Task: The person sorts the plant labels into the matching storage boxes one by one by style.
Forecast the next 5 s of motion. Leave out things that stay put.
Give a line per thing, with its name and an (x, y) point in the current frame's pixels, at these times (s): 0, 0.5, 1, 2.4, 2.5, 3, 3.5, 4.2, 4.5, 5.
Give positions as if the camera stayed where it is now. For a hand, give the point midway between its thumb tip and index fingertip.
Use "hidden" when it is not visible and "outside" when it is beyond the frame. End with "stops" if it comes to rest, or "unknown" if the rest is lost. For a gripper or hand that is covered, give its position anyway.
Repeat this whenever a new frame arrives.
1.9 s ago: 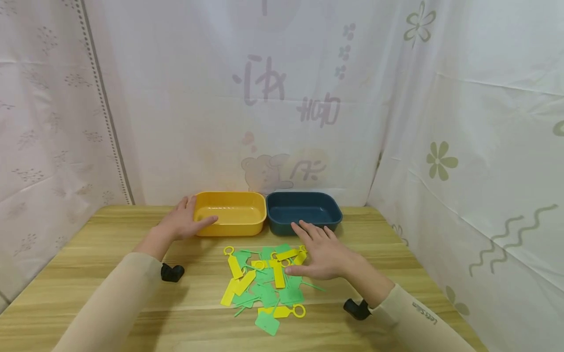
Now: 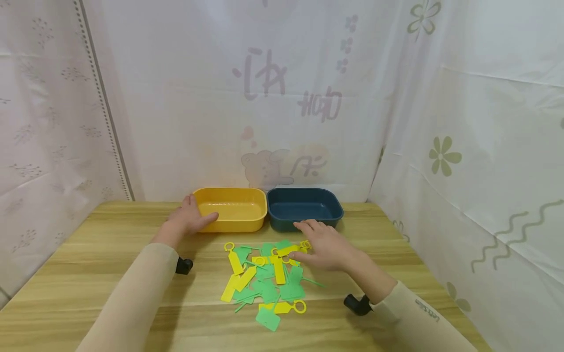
green plant label: (242, 254) (242, 254) (242, 254) (242, 254) (242, 254) (241, 262) (264, 249) (261, 206) (275, 190) (292, 184)
right hand: (302, 239) (301, 256) (288, 265) (277, 269) (277, 268) (279, 269) (284, 260) (297, 222) (307, 209) (319, 202)

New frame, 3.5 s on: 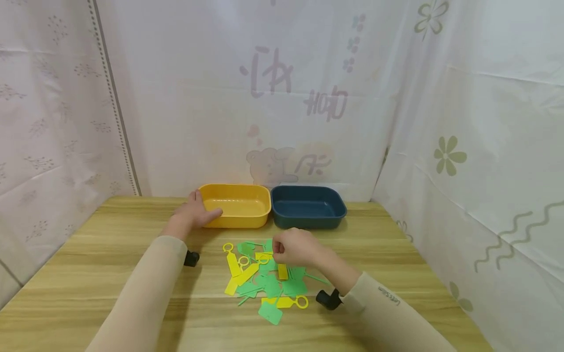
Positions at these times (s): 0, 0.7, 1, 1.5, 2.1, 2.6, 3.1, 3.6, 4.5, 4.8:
green plant label: (268, 245) (266, 202) (280, 187) (296, 181) (309, 187) (310, 189) (302, 212) stops
right hand: (288, 256) (301, 220) (311, 206) (323, 200) (335, 204) (337, 205) (334, 205) (320, 206) (297, 252) (302, 275)

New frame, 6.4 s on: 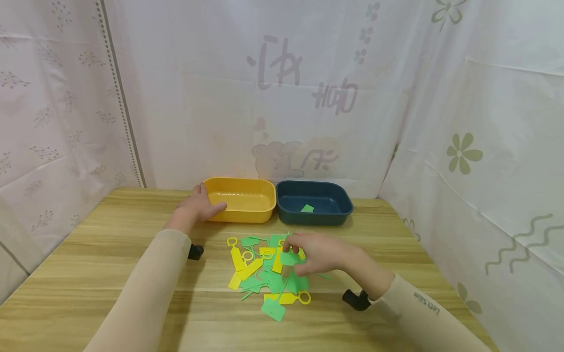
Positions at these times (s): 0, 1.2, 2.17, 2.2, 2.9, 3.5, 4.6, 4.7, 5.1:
green plant label: (290, 258) (311, 188) (315, 212) stops
right hand: (299, 262) (321, 191) (326, 193) (326, 193) (305, 208) (292, 232) (310, 283) stops

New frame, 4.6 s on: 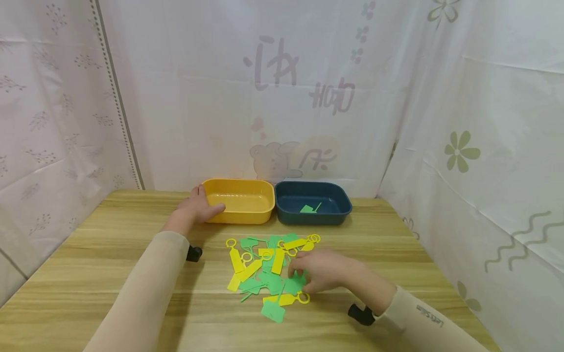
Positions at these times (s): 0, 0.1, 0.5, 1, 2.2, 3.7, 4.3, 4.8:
green plant label: (296, 284) (296, 283) (295, 283) (298, 281) (298, 228) (325, 184) (311, 203) (311, 203)
right hand: (309, 284) (309, 283) (309, 283) (311, 281) (311, 227) (336, 184) (331, 192) (311, 202)

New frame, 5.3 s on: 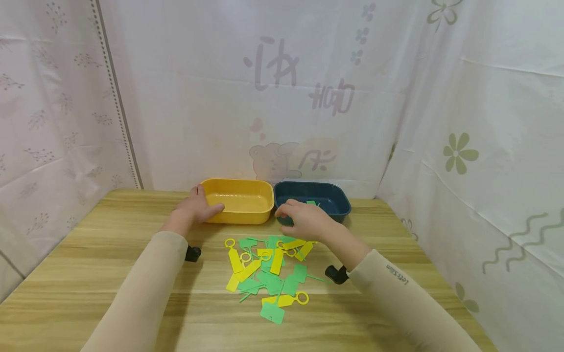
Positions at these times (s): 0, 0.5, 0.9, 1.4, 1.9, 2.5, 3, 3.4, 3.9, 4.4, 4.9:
green plant label: (264, 279) (264, 279) (264, 279) (262, 281) (264, 277) (265, 271) (272, 243) (284, 217) (301, 201) (315, 201) (328, 204)
right hand: (288, 225) (270, 267) (266, 285) (267, 288) (266, 281) (273, 256) (282, 234) (294, 211) (312, 195) (327, 195) (338, 194)

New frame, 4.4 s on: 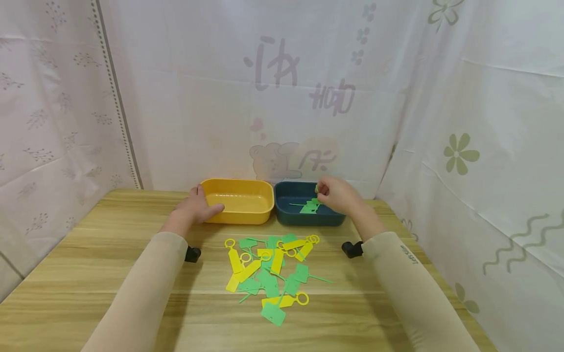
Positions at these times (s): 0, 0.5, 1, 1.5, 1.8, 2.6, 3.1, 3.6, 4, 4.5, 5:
green plant label: (316, 201) (329, 204) (329, 214) stops
right hand: (328, 196) (338, 194) (337, 195) (329, 201) (315, 213) (285, 261) (274, 270) (271, 271) (271, 271) (271, 262) (272, 252)

